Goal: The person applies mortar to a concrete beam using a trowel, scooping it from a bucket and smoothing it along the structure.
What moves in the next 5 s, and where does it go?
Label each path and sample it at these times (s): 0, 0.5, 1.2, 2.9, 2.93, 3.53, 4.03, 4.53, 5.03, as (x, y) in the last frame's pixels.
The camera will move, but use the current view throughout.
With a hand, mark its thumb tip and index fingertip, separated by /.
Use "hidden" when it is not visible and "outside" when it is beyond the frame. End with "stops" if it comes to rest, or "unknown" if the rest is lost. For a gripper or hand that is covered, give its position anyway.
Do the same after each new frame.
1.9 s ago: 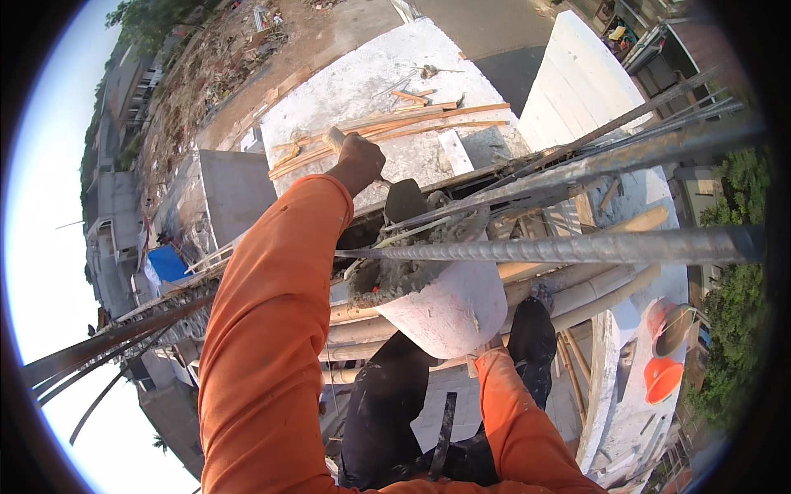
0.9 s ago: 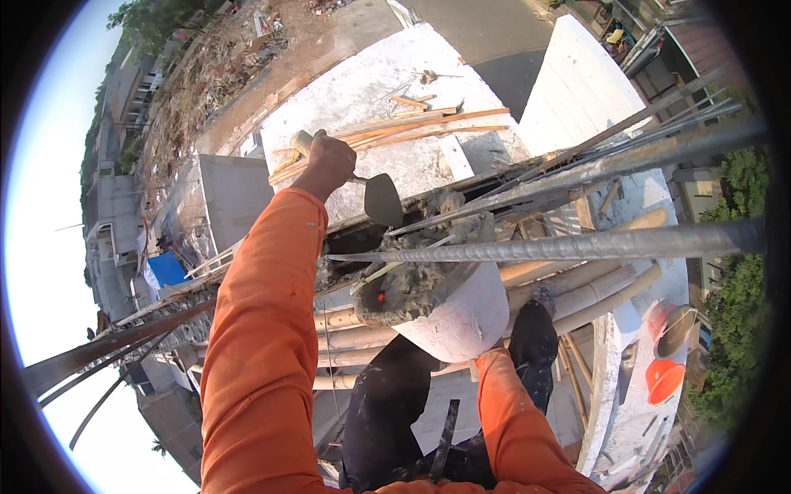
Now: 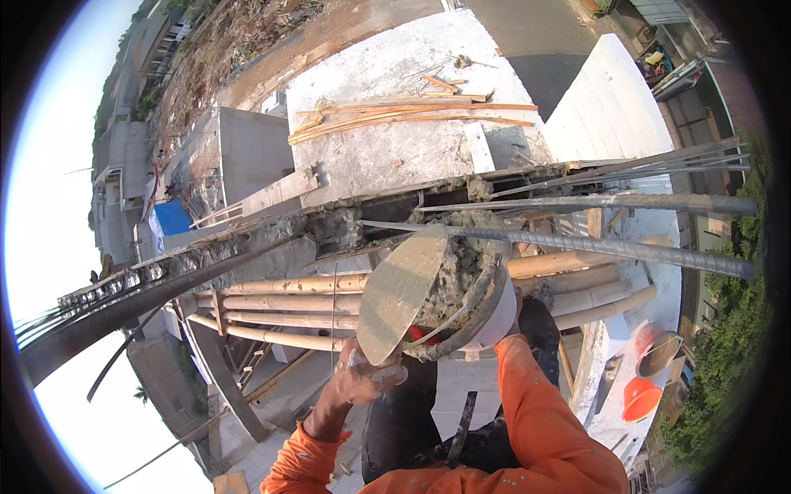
white mortar bucket with wire handle: (451, 294) (462, 356) (393, 332) (427, 343) (432, 340) (434, 320) stops
wooden-handled steel trowel: (393, 315) (344, 404) (360, 375) (389, 395) (394, 393) (400, 380) (401, 366) (412, 330) (395, 360)
left hand: (402, 375)/(396, 357) (399, 444)/(390, 433) (362, 370)/(362, 368) (406, 376)/(406, 371) (411, 373)/(411, 369) (423, 384)/(418, 381) (413, 375)/(411, 373) (421, 341)/(426, 346) (391, 378)/(390, 375)
right hand: (514, 289)/(501, 283) (543, 286)/(532, 288) (592, 242)/(613, 133) (579, 166)/(589, 168) (581, 166)/(590, 168) (589, 182)/(587, 172) (575, 218)/(568, 185) (415, 377)/(421, 360) (465, 272)/(465, 280)

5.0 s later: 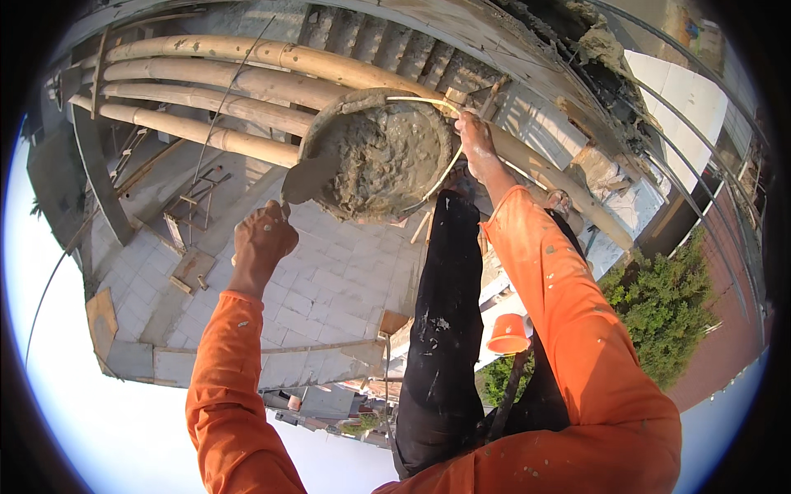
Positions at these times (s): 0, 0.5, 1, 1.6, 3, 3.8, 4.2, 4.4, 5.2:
white mortar bucket with wire handle: (376, 154) (375, 162) (366, 169) (371, 154) (383, 169) (383, 169) (376, 157) (367, 157) (343, 187)
wooden-handled steel trowel: (294, 195) (365, 201) (383, 225) (379, 212) (569, 158) (400, 239) (319, 191) (340, 171) (394, 220)
left hand: (279, 226)/(279, 218) (381, 226)/(384, 223) (394, 230)/(391, 221) (390, 224)/(388, 220) (588, 234)/(567, 187) (396, 287)/(381, 268) (325, 209)/(318, 208) (350, 200)/(346, 193) (406, 236)/(399, 231)
right hand: (464, 111)/(454, 120) (452, 141)/(444, 124) (455, 147)/(447, 127) (463, 114)/(459, 100) (608, 311)/(603, 298) (571, 244)/(565, 230) (458, 98)/(451, 106) (444, 106)/(444, 105) (431, 174)/(425, 163)

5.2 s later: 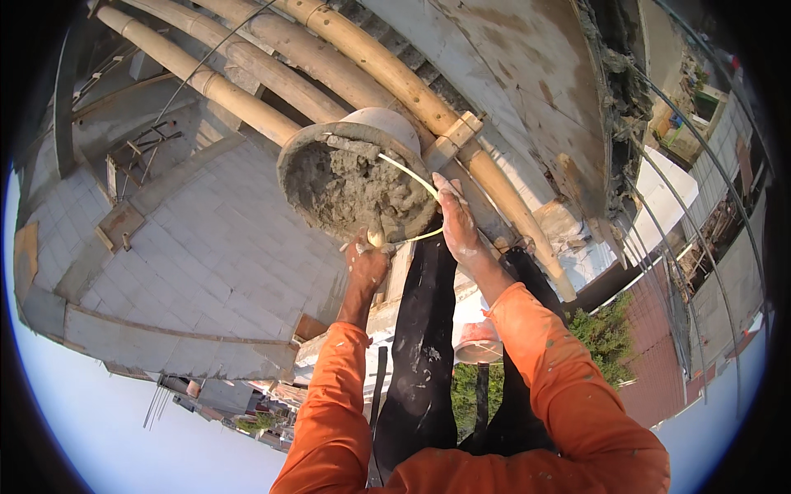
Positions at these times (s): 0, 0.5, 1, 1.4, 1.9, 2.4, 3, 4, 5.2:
white mortar bucket with wire handle: (356, 177) (379, 158) (397, 157) (397, 157) (397, 157) (397, 157) (397, 157) (391, 157) (356, 181)
wooden-handled steel trowel: (376, 227) (367, 221) (370, 258) (576, 262) (656, 206) (626, 135) (650, 179) (314, 185) (390, 235)
left hand: (385, 248)/(378, 241) (381, 252)/(376, 246) (394, 305)/(382, 301) (565, 328)/(561, 313) (643, 241)/(651, 236) (627, 127)/(634, 135) (650, 177)/(655, 182) (304, 203)/(307, 194) (398, 253)/(386, 243)
right hand: (444, 192)/(433, 178) (480, 143)/(468, 143) (523, 185)/(511, 173) (579, 343)/(572, 334) (566, 371)/(558, 363) (569, 371)/(560, 362) (565, 362)/(558, 352) (474, 133)/(460, 124) (445, 184)/(445, 160)

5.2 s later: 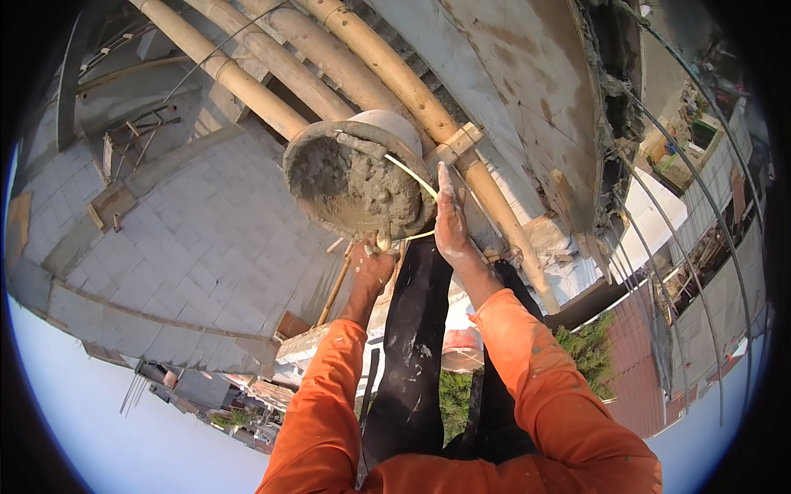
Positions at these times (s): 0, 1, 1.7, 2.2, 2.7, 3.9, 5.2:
white mortar bucket with wire handle: (358, 177) (406, 162) (406, 162) (406, 162) (406, 162) (376, 175) (376, 167)
wooden-handled steel trowel: (383, 233) (420, 295) (650, 241) (621, 174) (605, 240) (289, 191) (367, 218)
left hand: (390, 252)/(379, 241) (424, 340)/(411, 329) (633, 271)/(644, 259) (622, 176)/(626, 176) (594, 271)/(596, 252) (252, 232)/(254, 214) (372, 242)/(364, 232)
right hand: (442, 187)/(444, 164) (533, 232)/(525, 217) (544, 372)/(533, 364) (539, 378)/(530, 370) (545, 360)/(536, 349) (429, 174)/(423, 159) (467, 165)/(458, 144)

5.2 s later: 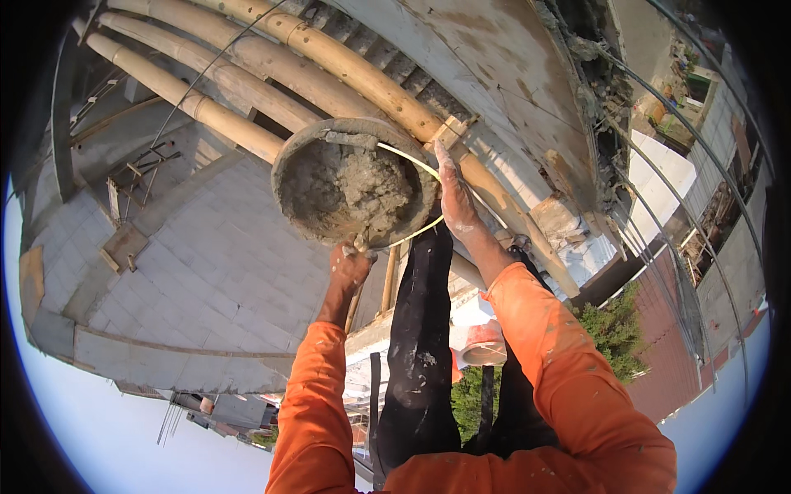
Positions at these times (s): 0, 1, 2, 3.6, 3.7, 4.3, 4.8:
white mortar bucket with wire handle: (355, 182) (380, 169) (380, 169) (379, 164) (377, 166) (365, 165) (365, 165)
wooden-handled steel trowel: (363, 230) (535, 292) (384, 262) (353, 211) (314, 205) (365, 235) (326, 234)
left hand: (371, 253)/(363, 244) (527, 332)/(518, 326) (397, 336)/(382, 298) (315, 220)/(334, 199) (281, 246)/(294, 220) (376, 291)/(364, 271) (352, 235)/(348, 226)
right hand: (449, 164)/(440, 143) (576, 335)/(565, 328) (526, 255)/(521, 242) (452, 187)/(445, 183) (457, 183)/(449, 180) (463, 174)/(455, 173) (472, 174)/(463, 174)

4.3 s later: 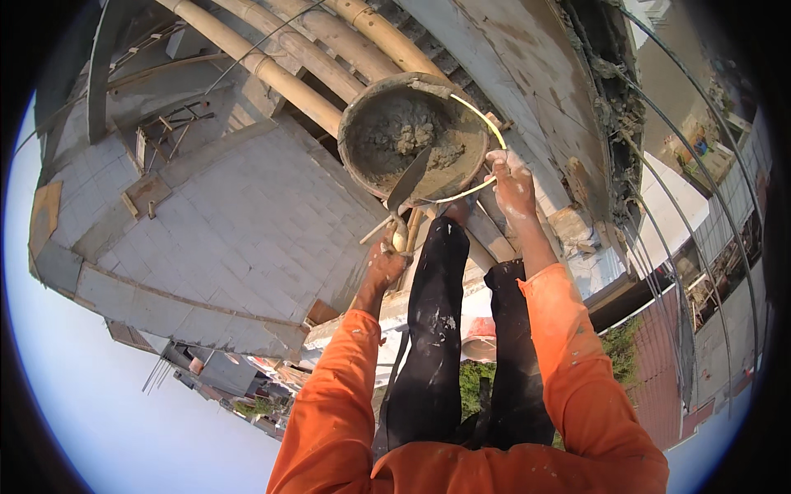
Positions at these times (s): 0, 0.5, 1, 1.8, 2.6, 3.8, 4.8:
white mortar bucket with wire handle: (413, 138) (412, 139) (411, 140) (423, 139) (414, 137) (411, 140) (391, 157)
wooden-handled steel trowel: (399, 201) (368, 190) (363, 181) (382, 184) (380, 137) (397, 145) (360, 193)
left hand: (400, 253)/(392, 233) (392, 195)/(389, 187) (377, 219)/(363, 204) (386, 215)/(369, 213) (387, 181)/(380, 176) (389, 179)/(382, 166) (359, 211)/(360, 207)
right hand: (495, 159)/(488, 158) (502, 160)/(494, 160) (501, 158)/(492, 158) (495, 152)/(477, 158) (493, 146)/(481, 148) (500, 133)/(481, 132) (443, 188)/(445, 176)

